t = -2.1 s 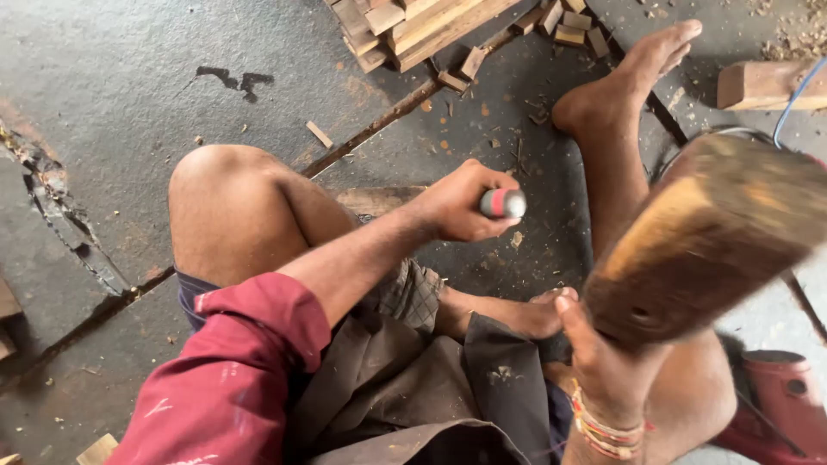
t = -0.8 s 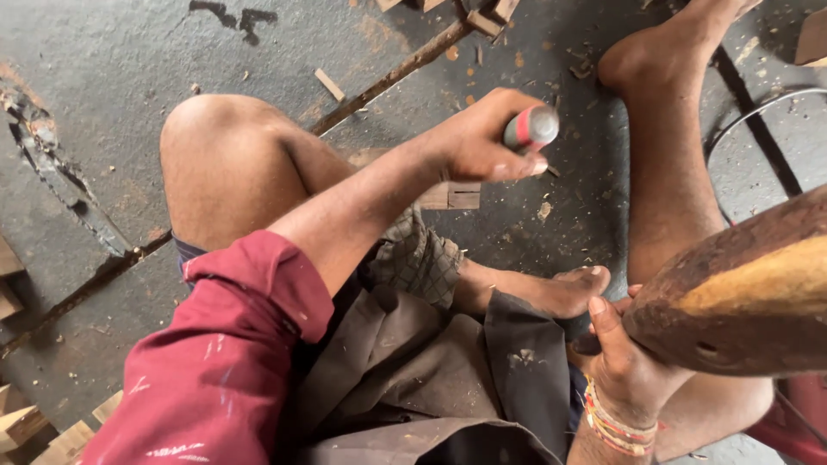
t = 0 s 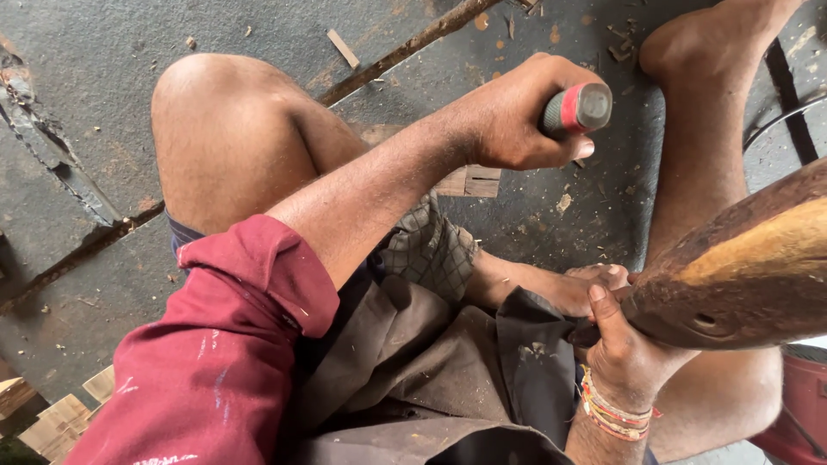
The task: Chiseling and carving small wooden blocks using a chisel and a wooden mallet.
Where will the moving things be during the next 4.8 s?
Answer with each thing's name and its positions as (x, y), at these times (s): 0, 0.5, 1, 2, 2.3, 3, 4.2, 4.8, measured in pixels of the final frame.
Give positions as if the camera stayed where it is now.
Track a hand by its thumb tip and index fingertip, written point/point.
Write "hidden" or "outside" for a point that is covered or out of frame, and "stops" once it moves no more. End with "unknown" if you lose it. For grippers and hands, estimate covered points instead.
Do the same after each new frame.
chisel with red and grey handle: (572, 111) (574, 119) (578, 119) (576, 151) (570, 147) (565, 154) (564, 142) (561, 148)
wooden mallet: (730, 271) (733, 271) (733, 269) (732, 262) (733, 265) (735, 262) (748, 272) (780, 340)
left hand: (586, 149)/(579, 132) (587, 161)/(580, 139) (590, 164)/(585, 138) (577, 184)/(579, 169) (575, 174)/(579, 161) (570, 181)/(571, 168) stops
right hand: (597, 285)/(667, 271) (599, 287)/(680, 272) (601, 285)/(666, 275) (597, 282)/(682, 265) (597, 286)/(690, 271) (601, 283)/(688, 267) (615, 322)/(650, 311) (672, 224)/(693, 215)

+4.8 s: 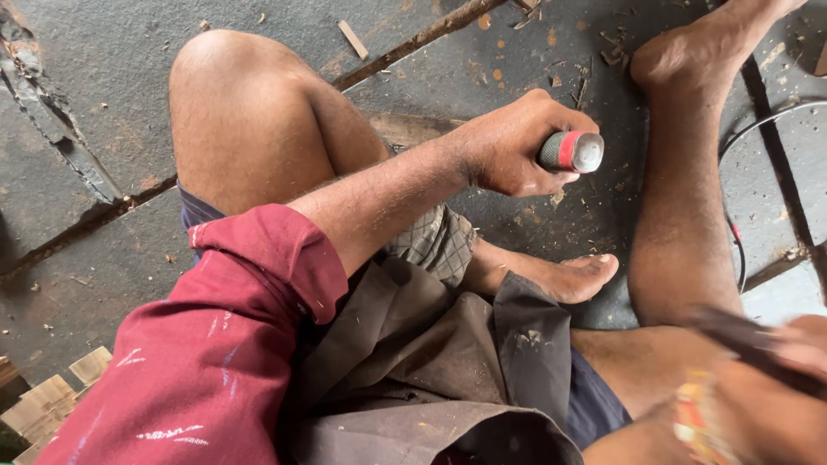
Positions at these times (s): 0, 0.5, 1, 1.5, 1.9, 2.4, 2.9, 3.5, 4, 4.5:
chisel with red and grey handle: (569, 151) (550, 156) (560, 136) (549, 185) (555, 171) (553, 166) (552, 160) (536, 170) (510, 195) (547, 118)
wooden mallet: (762, 346) (747, 236) (798, 373) (728, 356) (750, 253) (587, 215) outside outside (595, 243) (620, 204)
left hand: (570, 182)/(580, 165) (544, 180)/(558, 171) (574, 171)/(563, 157) (556, 203)/(550, 194) (553, 200)/(564, 190) (545, 198)/(559, 184) (572, 183)/(550, 170) (559, 195)/(533, 186) (539, 222)/(555, 204) (600, 133)/(567, 133)
right hand: (664, 230)/(685, 222) (627, 287)/(663, 288) (695, 326)/(761, 322) outside/(809, 391) (677, 290)/(694, 289) (625, 280)/(652, 266) (681, 296)/(706, 309) (648, 301)/(666, 306) (600, 292)/(633, 296) (589, 260)/(652, 251)

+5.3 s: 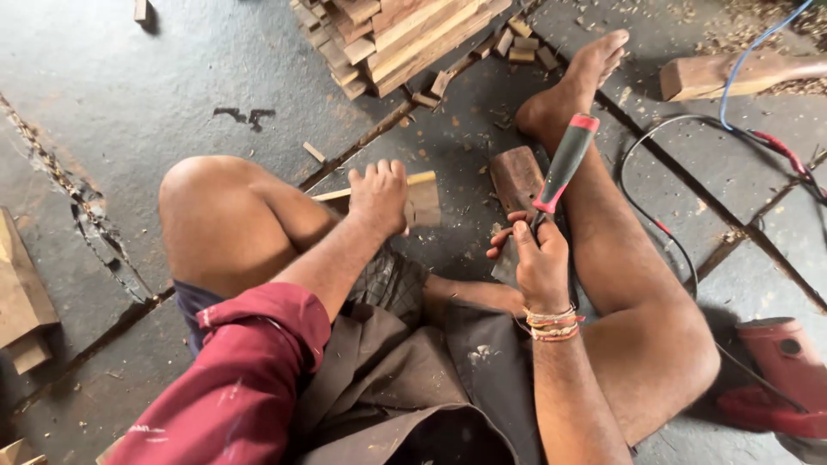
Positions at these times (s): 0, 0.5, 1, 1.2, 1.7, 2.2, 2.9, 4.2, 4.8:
chisel with red and grey handle: (549, 196) (479, 191) (514, 200) (492, 170) (462, 115) (319, 190) (333, 175) (336, 168) (364, 177)
wooden mallet: (519, 187) (519, 187) (519, 187) (519, 187) (515, 196) (514, 198) (516, 193) (652, 173) (676, 215)
flat wooden block with tenons: (388, 204) (391, 193) (406, 203) (401, 201) (383, 194) stops
left hand: (405, 223)/(392, 174) (400, 193)/(389, 179) (437, 158)/(415, 159) (468, 164)/(443, 112) (489, 146)/(473, 135) (368, 186)/(351, 185) (376, 173)/(358, 178) (377, 164)/(360, 173) (393, 179)/(377, 184)
right hand: (518, 224)/(510, 222) (460, 228)/(453, 235) (493, 228)/(483, 229) (463, 217)/(455, 214) (509, 248)/(557, 219) (514, 246)/(556, 234) (514, 240)/(547, 232) (673, 132)/(685, 131) (476, 121)/(521, 78)

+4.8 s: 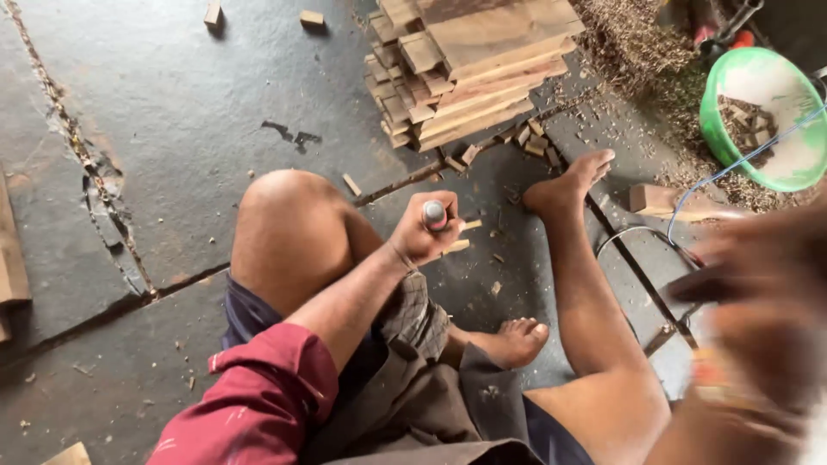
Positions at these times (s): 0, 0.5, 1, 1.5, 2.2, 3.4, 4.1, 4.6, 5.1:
chisel with red and grey handle: (434, 216) (442, 218) (450, 221) (435, 211) (481, 178) (559, 232) (541, 221) (615, 274) (672, 307)
wooden mallet: (708, 282) (491, 210) (580, 197) (745, 172) (578, 254) (599, 269) (548, 268) stops
flat wooden block with tenons: (450, 247) hidden hidden hidden hidden hidden hidden (411, 229) (403, 227)
left hand: (459, 223)/(445, 224) (466, 227)/(462, 222) (471, 231)/(459, 234) (464, 231)/(450, 229) (488, 218)/(494, 179) (545, 248)/(563, 229) (576, 229)/(560, 209) (403, 250)/(402, 230) (395, 224)/(396, 211)
right hand: (551, 192)/(584, 171) (551, 251)/(560, 233) (556, 262)/(568, 242) (628, 240)/(648, 245) (539, 308)/(553, 304) (571, 311)/(579, 317) (500, 274)/(513, 257) (569, 289)/(566, 284) (623, 307)/(620, 307)

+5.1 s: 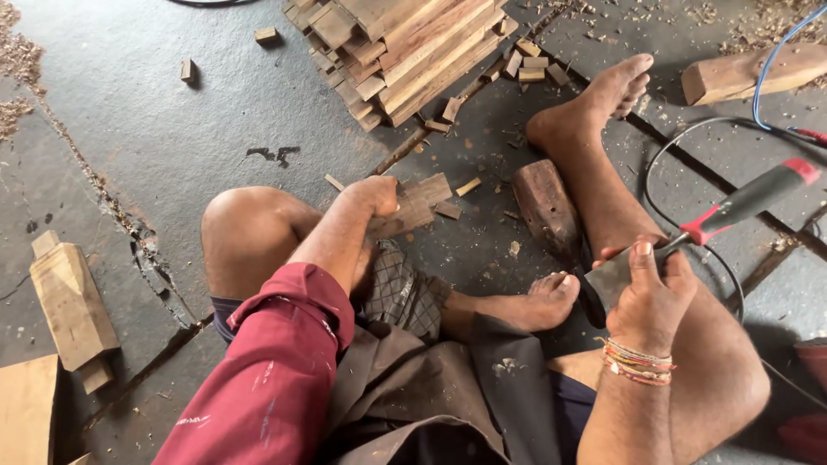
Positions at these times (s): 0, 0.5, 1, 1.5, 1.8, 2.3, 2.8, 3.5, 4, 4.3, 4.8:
chisel with red and grey handle: (708, 225) (690, 227) (695, 229) (689, 232) (682, 235) (684, 228) (682, 223) (635, 207) (392, 164) (392, 177) (392, 183)
wooden mallet: (549, 213) (549, 213) (549, 213) (549, 213) (549, 213) (549, 213) (549, 213) (549, 213) (542, 202) (552, 210) (607, 161)
flat wooden block with tenons: (403, 209) (418, 216) (417, 216) (412, 218) (404, 195) (445, 162) (448, 157) (423, 220) (393, 192) stops
left hand: (391, 209)/(393, 195) (409, 226)/(407, 210) (427, 248)/(414, 194) (425, 249)/(417, 192) (423, 212)/(423, 178) (457, 152)/(457, 97) (473, 143)/(471, 99) (435, 233)/(432, 207) (436, 171)/(428, 156) (439, 182)/(428, 182) (436, 181)/(428, 183)
right hand: (640, 240)/(637, 241) (628, 241)/(625, 241) (632, 240)/(629, 242) (634, 241)/(633, 246) (627, 243)/(625, 246) (623, 242)/(618, 243) (621, 240)/(618, 240) (572, 235)/(571, 234) (538, 222)/(562, 205) (542, 259)/(586, 245) (573, 221)/(583, 223)

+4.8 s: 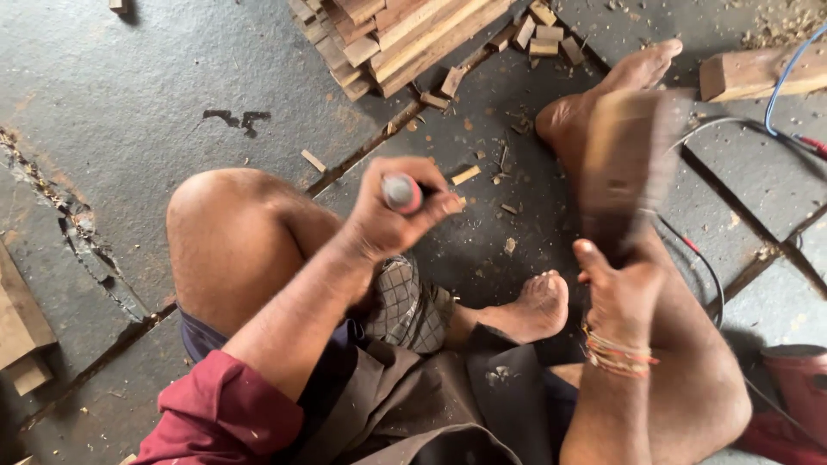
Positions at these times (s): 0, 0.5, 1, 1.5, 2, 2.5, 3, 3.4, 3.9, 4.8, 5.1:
chisel with red and grey handle: (403, 195) (406, 195) (409, 195) (418, 207) (401, 190) (406, 193) (411, 195) (415, 196) (406, 196) (437, 173) (527, 200)
wooden mallet: (625, 178) (489, 174) outside (824, 221) (557, 133) (459, 199) (471, 194) (735, 88) (552, 131) (576, 228) (599, 230)
left hand: (455, 198)/(444, 197) (448, 197)/(446, 176) (458, 200)/(439, 209) (468, 205)/(447, 215) (446, 195)/(428, 200) (445, 196)/(444, 195) (459, 203)/(452, 174) (459, 195)/(437, 204) (448, 196)/(437, 198) (482, 168)/(468, 178) (577, 222)/(584, 180)
right hand: (584, 239)/(593, 240) (588, 197)/(600, 189) outside outside (618, 201)/(665, 185) (589, 221)/(592, 210) (589, 217)/(597, 199) (602, 186)/(622, 155) (601, 206)/(604, 191) (570, 284)/(612, 282) (504, 254)/(542, 221)

